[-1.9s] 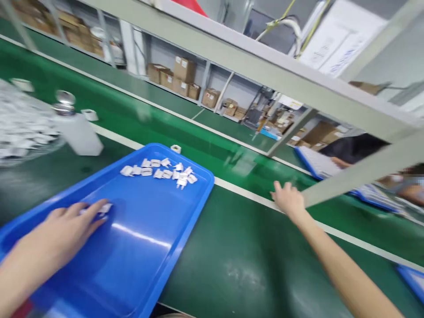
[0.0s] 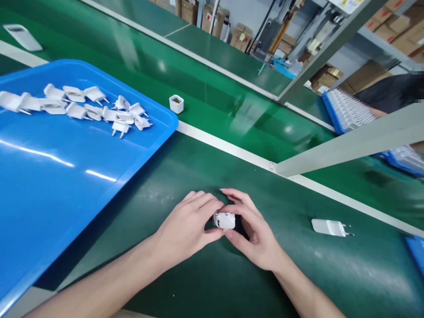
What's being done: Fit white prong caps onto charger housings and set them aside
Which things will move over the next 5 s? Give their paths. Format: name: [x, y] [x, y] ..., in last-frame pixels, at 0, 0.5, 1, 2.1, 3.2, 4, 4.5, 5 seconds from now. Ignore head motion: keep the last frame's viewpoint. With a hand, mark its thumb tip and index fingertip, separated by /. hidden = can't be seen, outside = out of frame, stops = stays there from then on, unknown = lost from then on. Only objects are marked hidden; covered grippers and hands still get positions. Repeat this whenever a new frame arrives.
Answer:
white charger housing: [218, 220] [222, 219] [224, 221] [229, 225] [291, 216] [311, 220] stops
white prong cap: [227, 220] [233, 216] [233, 223] [237, 225] [301, 215] [326, 223] stops
white charger housing: [176, 103] [176, 103] [176, 103] [176, 103] [176, 103] [176, 103] [216, 213] [192, 238]
white prong cap: hidden hidden hidden hidden outside outside [234, 220] [222, 227]
left hand: [220, 226]/[221, 216] [225, 227]/[222, 217] [225, 226]/[222, 217] [226, 225]/[222, 221] outside/[31, 296] [45, 260]/[61, 273] [220, 228]/[223, 199] [197, 249]/[193, 231]
right hand: [224, 230]/[219, 214] [243, 211]/[246, 206] [230, 226]/[230, 212] [234, 220]/[226, 218] [288, 207]/[298, 199] [197, 240]/[200, 199] [230, 219]/[229, 207] [228, 227]/[215, 221]

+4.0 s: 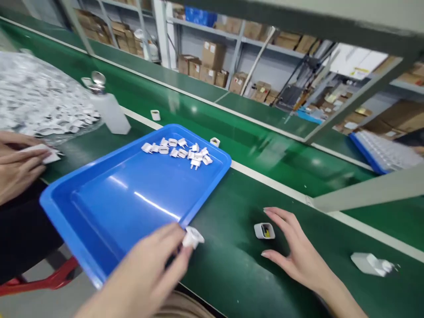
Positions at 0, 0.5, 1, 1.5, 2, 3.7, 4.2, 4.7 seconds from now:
white charger housing: [264, 231] [270, 233] [249, 251] [248, 259] [253, 267] hidden [379, 269] [379, 269]
white prong cap: [193, 237] [289, 232] [282, 238] [256, 259] [260, 271] hidden [399, 273] [399, 273]
white charger housing: [215, 141] [215, 141] [215, 141] [215, 141] [215, 141] [215, 141] [260, 233] [286, 240]
white prong cap: [146, 148] [146, 148] [146, 148] [146, 148] [146, 148] [146, 148] [145, 148] [259, 261]
left hand: [193, 236]/[190, 249] [275, 247]/[276, 222] [255, 264]/[251, 246] [253, 258]/[252, 249] [255, 260]/[253, 250] [176, 227]/[183, 210] [148, 149]/[144, 148] [256, 263]/[257, 247]
right hand: [263, 250]/[263, 217] [287, 237]/[285, 227] [291, 239]/[277, 235] [260, 255]/[255, 249] [266, 258]/[255, 255] [297, 190]/[308, 178] [261, 233]/[256, 215] [317, 282]/[289, 225]

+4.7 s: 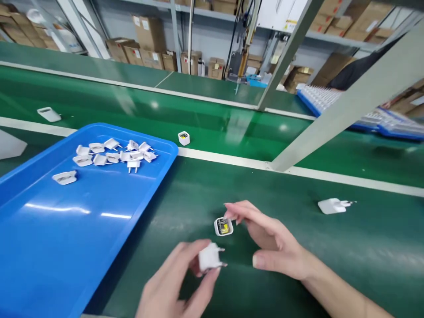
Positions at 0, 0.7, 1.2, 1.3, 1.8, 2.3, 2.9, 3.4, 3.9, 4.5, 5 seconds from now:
white charger housing: [223, 227] hidden hidden hidden [217, 241] [209, 253] [218, 259] [218, 263] [223, 266] [227, 268] [216, 249]
white prong cap: [210, 257] [229, 235] [231, 230] [234, 230] [234, 228] [222, 256] [234, 260] [233, 263] [239, 270] [238, 270] [223, 244]
left hand: [205, 262]/[205, 243] [223, 238]/[231, 227] unknown
right hand: [255, 266]/[228, 208] [264, 284]/[232, 220] [235, 243]/[224, 220] [235, 235]/[226, 216] [238, 230]/[232, 204] [223, 256]/[209, 249] [218, 251]/[212, 246] [219, 259]/[208, 253] [219, 262]/[206, 256] [218, 261]/[204, 255] [207, 258]/[210, 265]

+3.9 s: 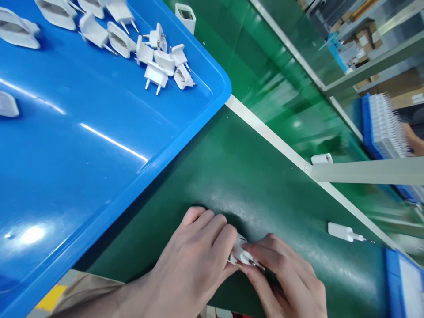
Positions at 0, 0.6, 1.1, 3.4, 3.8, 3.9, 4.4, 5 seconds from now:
white charger housing: [235, 251] [234, 250] [226, 228] [323, 227] stops
white prong cap: [246, 256] [242, 253] [232, 221] [337, 233] stops
white charger housing: [185, 17] [185, 17] [185, 17] [235, 211] [269, 220] [269, 220] [261, 218] [263, 262]
white prong cap: [7, 104] [7, 104] [7, 104] outside [195, 267] [276, 264] [320, 215] [328, 229]
left hand: [236, 247]/[236, 241] [235, 247]/[234, 247] [232, 244]/[226, 243] outside/[21, 88] [201, 280]/[196, 233] [280, 286]/[278, 251] [256, 218]/[264, 211] [275, 266]/[258, 249]
right hand: [249, 261]/[244, 257] [245, 257]/[236, 250] [239, 255]/[232, 256] [231, 216]/[228, 195] [285, 282]/[305, 254] [290, 311]/[295, 278] [312, 221]/[316, 191] [311, 236]/[311, 206]

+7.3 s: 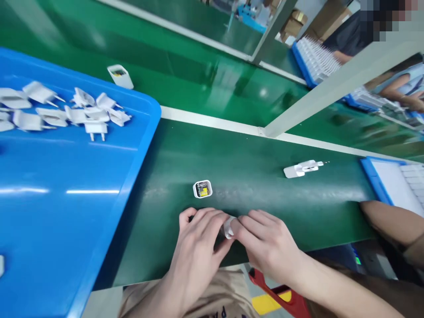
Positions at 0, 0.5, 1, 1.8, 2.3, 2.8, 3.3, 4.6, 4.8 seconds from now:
white charger housing: [203, 189] [203, 189] [203, 189] [212, 205] [217, 214] [219, 222] [216, 224] [219, 229] [218, 228]
white charger housing: [228, 228] [289, 188] [313, 181] [313, 181] [313, 181] [313, 181] [313, 181] hidden hidden
white prong cap: [232, 227] [299, 187] [326, 181] [326, 181] [326, 181] [326, 181] hidden hidden hidden
white prong cap: [1, 265] outside outside [279, 171] [267, 195] [237, 227] [224, 230] [221, 232] [220, 230]
right hand: [241, 227]/[230, 230] [305, 190]/[307, 191] [285, 208]/[282, 190] [269, 180]/[270, 161] [261, 199]/[259, 185] [239, 228]/[229, 215] [228, 231]/[221, 228] [230, 231]/[223, 237] [229, 230]/[221, 234]

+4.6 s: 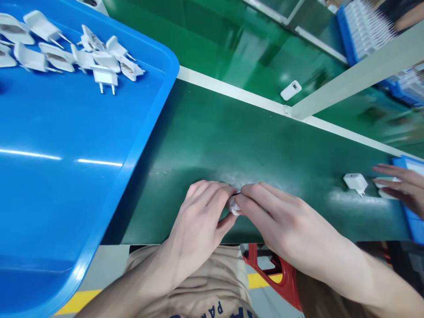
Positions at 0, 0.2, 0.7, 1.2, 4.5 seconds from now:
white prong cap: [237, 207] [235, 204] [228, 205] [237, 196] hidden
white charger housing: [95, 4] [95, 4] [95, 4] [95, 4] [240, 168]
left hand: [232, 206]/[237, 199] [231, 205]/[238, 199] [233, 204]/[233, 192] [247, 206]/[238, 189] unknown
right hand: [250, 206]/[237, 212] [247, 205]/[235, 210] [233, 204]/[230, 203] [257, 212]/[263, 189] [237, 186]/[238, 151]

